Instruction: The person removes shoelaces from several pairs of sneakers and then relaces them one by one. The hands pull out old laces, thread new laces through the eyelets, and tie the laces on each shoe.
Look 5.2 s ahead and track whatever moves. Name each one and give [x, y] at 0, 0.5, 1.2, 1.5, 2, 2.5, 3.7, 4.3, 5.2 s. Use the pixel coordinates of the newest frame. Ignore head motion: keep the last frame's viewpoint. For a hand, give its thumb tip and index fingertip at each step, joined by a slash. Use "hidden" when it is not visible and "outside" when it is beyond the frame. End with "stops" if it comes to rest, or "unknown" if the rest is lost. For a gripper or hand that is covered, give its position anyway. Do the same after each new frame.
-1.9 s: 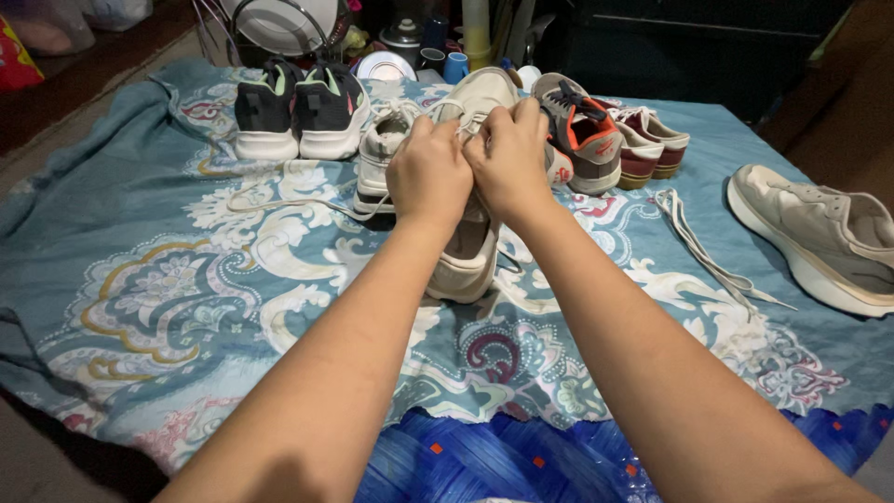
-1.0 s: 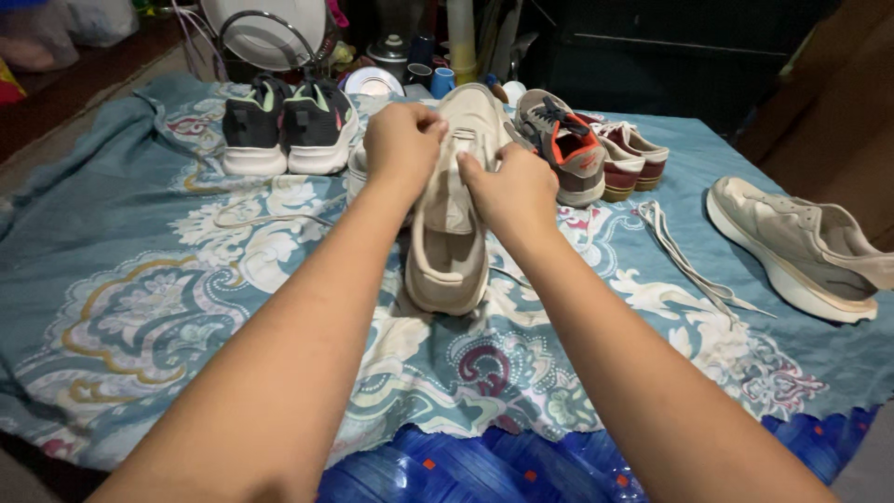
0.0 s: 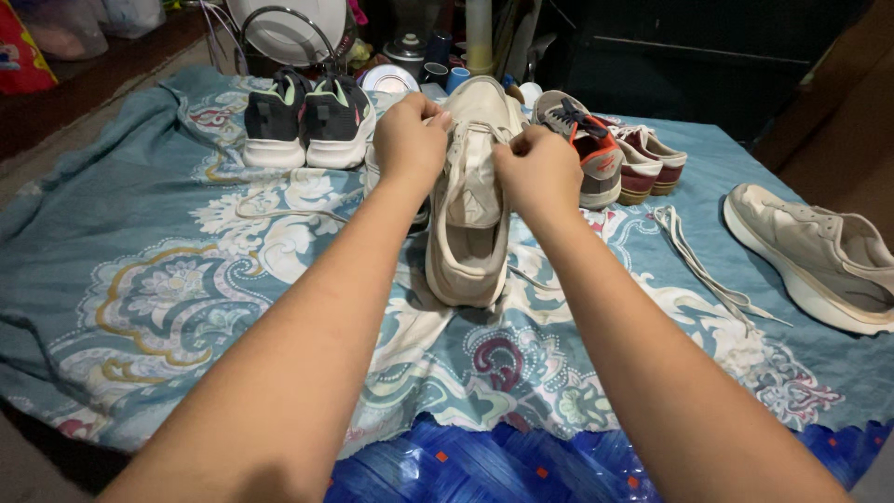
beige sneaker: [472, 189] [478, 191] [472, 203] [460, 202] [469, 202] stops
beige shoelace: [478, 131] [496, 137] [569, 145] [590, 167] [500, 148] [598, 151] [522, 153] [483, 141] [486, 140]
left hand: [446, 117]/[436, 118] [488, 138]/[445, 118] [445, 149]/[439, 142] [437, 151]/[431, 141] [457, 144]/[442, 146] [436, 147]/[427, 142] [447, 142]/[434, 137] [436, 135]/[431, 131] [441, 153]/[434, 142]
right hand: [500, 147]/[511, 155] [506, 125]/[519, 123] [622, 142]/[620, 146] [669, 181]/[669, 189] [500, 149]/[509, 145] [678, 167]/[685, 170] [538, 165]/[544, 168] [492, 139]/[492, 141] [492, 131]/[494, 138]

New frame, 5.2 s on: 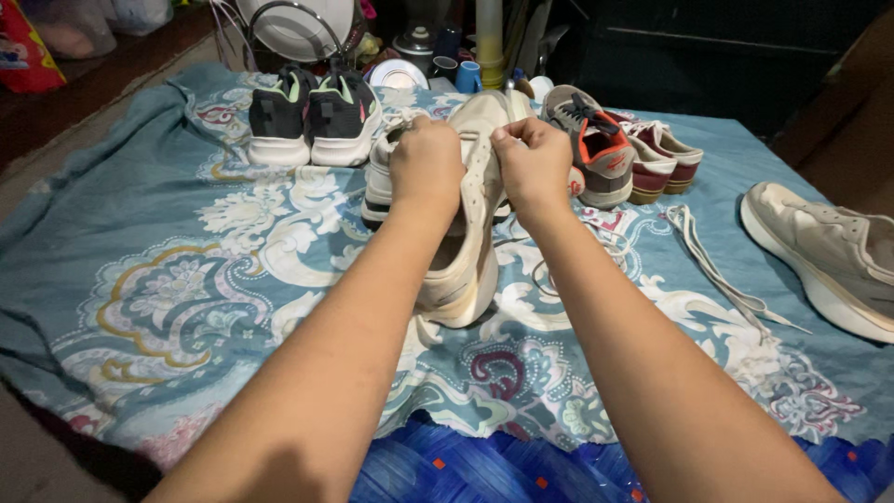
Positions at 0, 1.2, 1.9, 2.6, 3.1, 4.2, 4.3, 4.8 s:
beige sneaker: [469, 207] [481, 199] [472, 199] [471, 201] [474, 197] [482, 188] stops
beige shoelace: [489, 138] [514, 146] [532, 140] [515, 143] [531, 140] [599, 264] [595, 265] [608, 218]
left hand: [444, 151]/[437, 140] [475, 136]/[459, 136] [485, 118]/[481, 115] [458, 150]/[456, 141] [457, 151]/[453, 132] [545, 269]/[537, 269] [552, 264]/[547, 254] [622, 218]/[610, 195]
right hand: [495, 129]/[497, 136] [529, 126]/[555, 159] [510, 155]/[528, 136] [542, 126]/[530, 141] [564, 128]/[547, 139] [653, 222]/[645, 234] [622, 247]/[631, 254] [653, 151]/[661, 157]

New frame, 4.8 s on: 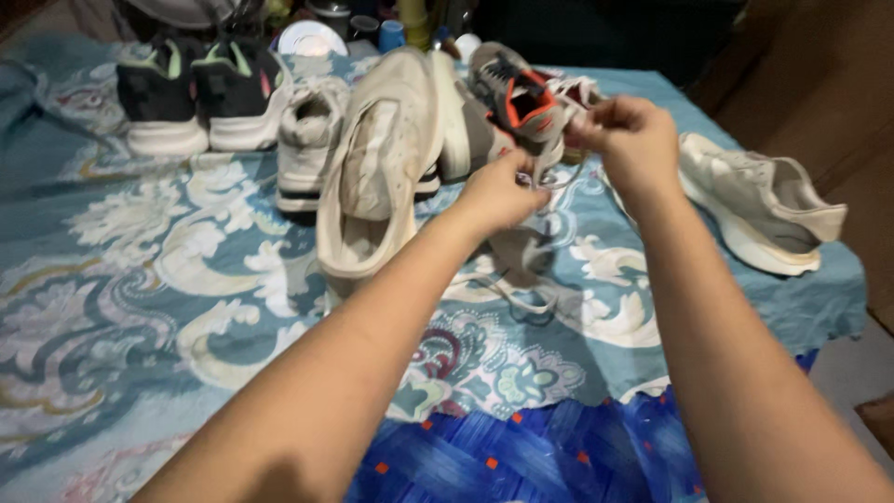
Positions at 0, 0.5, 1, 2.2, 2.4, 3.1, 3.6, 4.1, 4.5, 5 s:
beige sneaker: [377, 165] [377, 165] [377, 165] [377, 165] [377, 165] [377, 165] [377, 165] [395, 187] [638, 124] [713, 195]
beige shoelace: [538, 196] [582, 139] [469, 226] [626, 147] [629, 122] [670, 208] [628, 247] [648, 241] stops
left hand: [550, 196]/[538, 172] [570, 147]/[576, 152] [479, 61]/[487, 87] [535, 164]/[506, 150] [647, 117]/[600, 92] [669, 215]/[651, 171] [465, 128]/[474, 108] [375, 167]/[370, 177] [622, 102]/[603, 121] [726, 161]/[708, 181]
right hand: [574, 123]/[582, 129] [700, 83]/[704, 97] [642, 160]/[630, 181] [704, 67]/[683, 90] [685, 55]/[653, 68] [659, 171]/[659, 176] [584, 189]/[588, 188] [399, 166]/[412, 187] [680, 146]/[664, 129] [806, 216]/[842, 223]

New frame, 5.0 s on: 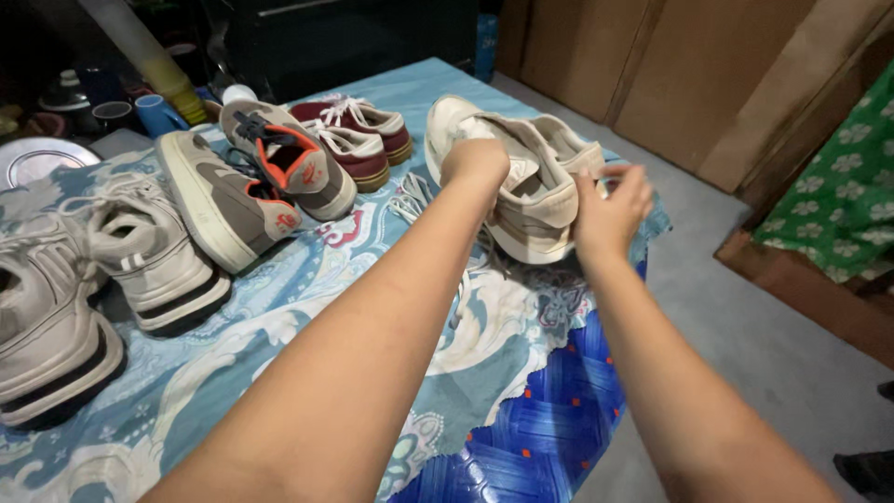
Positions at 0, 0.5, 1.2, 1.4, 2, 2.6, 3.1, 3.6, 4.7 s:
beige sneaker: [506, 175] [527, 169] [521, 184] [516, 182] [524, 189] stops
beige sneaker: [562, 148] [588, 148] [563, 143] [554, 140] [557, 167] stops
beige shoelace: [454, 251] [454, 251] [454, 251] [454, 251] [454, 227] [434, 214] [379, 294] stops
white sneaker with black sole: [42, 321] [42, 321] [42, 321] [42, 321] [42, 321] [42, 321] [42, 321] [10, 286] [98, 281]
white shoelace: [28, 240] [28, 240] [28, 240] [28, 240] [28, 240] [28, 240] [28, 240] [28, 240] [144, 255]
left hand: [495, 144]/[494, 165] [515, 130]/[511, 153] [520, 160]/[483, 156] [501, 189]/[476, 162] [396, 245]/[390, 227] [364, 261]/[364, 248] [234, 252]/[232, 238] [45, 336]/outside [100, 310]/[64, 275]
right hand: [581, 172]/[611, 168] [586, 176]/[622, 148] [578, 185]/[623, 134] [583, 177]/[613, 133] [486, 246]/[472, 231] [469, 225]/[460, 212] [269, 231]/[275, 220] [33, 282]/[69, 277] [202, 283]/[211, 266]

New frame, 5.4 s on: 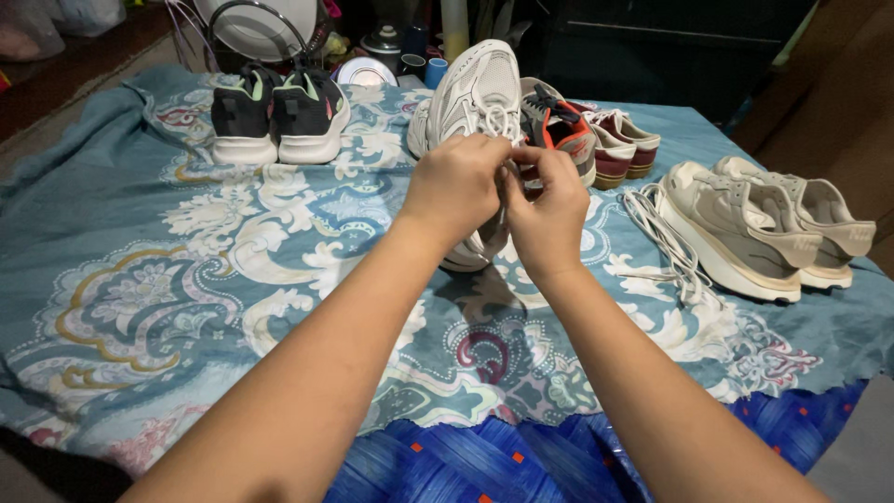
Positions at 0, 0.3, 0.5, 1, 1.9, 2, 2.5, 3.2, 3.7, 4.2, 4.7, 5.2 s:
white shoelace: [500, 129] [501, 132] [508, 138] [482, 142] [493, 142] [499, 133] [513, 137] [487, 142] [467, 144] [490, 142] [477, 146] [480, 141]
left hand: [496, 166]/[504, 159] [494, 161]/[495, 150] [503, 142]/[503, 132] [293, 116]/[281, 118] [445, 130]/[431, 133] [411, 125]/[394, 122] [495, 168]/[510, 151] [468, 126]/[462, 146] [390, 130]/[402, 153] [486, 164]/[479, 156] [323, 166]/[291, 160] [453, 172]/[428, 143]
right hand: [507, 170]/[516, 157] [508, 175]/[513, 150] [523, 172]/[529, 152] [507, 179]/[507, 160] [573, 183]/[570, 232] [573, 196]/[591, 234] [522, 173]/[536, 172] [510, 169]/[517, 176] [509, 168]/[518, 175] [516, 170]/[523, 174] [512, 176]/[523, 139] [550, 155]/[555, 154]

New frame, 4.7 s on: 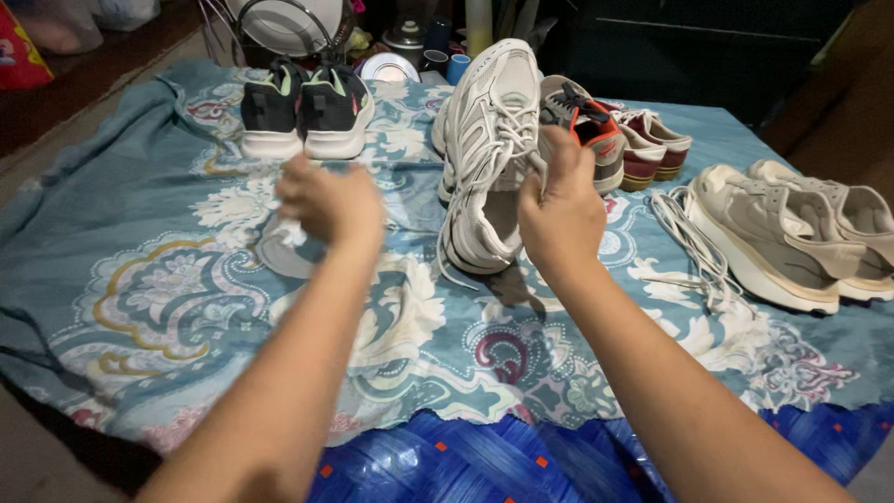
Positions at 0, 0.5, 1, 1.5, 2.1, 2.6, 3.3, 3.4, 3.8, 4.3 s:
white shoelace: [496, 147] [501, 143] [513, 137] [512, 150] [518, 151] [513, 135] [483, 136] [487, 139] [475, 138] [470, 142]
left hand: [345, 165]/[313, 158] [474, 173]/[450, 144] [465, 162]/[447, 162] [473, 169]/[455, 166] [472, 160]/[452, 165] [492, 148]/[501, 144] [435, 131]/[436, 125] [450, 154]/[436, 160] [386, 124]/[399, 132] [350, 129]/[374, 121]
right hand: [534, 178]/[547, 141] [574, 158]/[579, 157] [593, 127]/[602, 135] [613, 142]/[610, 165] [641, 156]/[628, 164] [514, 186]/[538, 163] [519, 161]/[539, 165] [525, 163]/[542, 164] [521, 161]/[535, 166] [519, 165]/[535, 182]

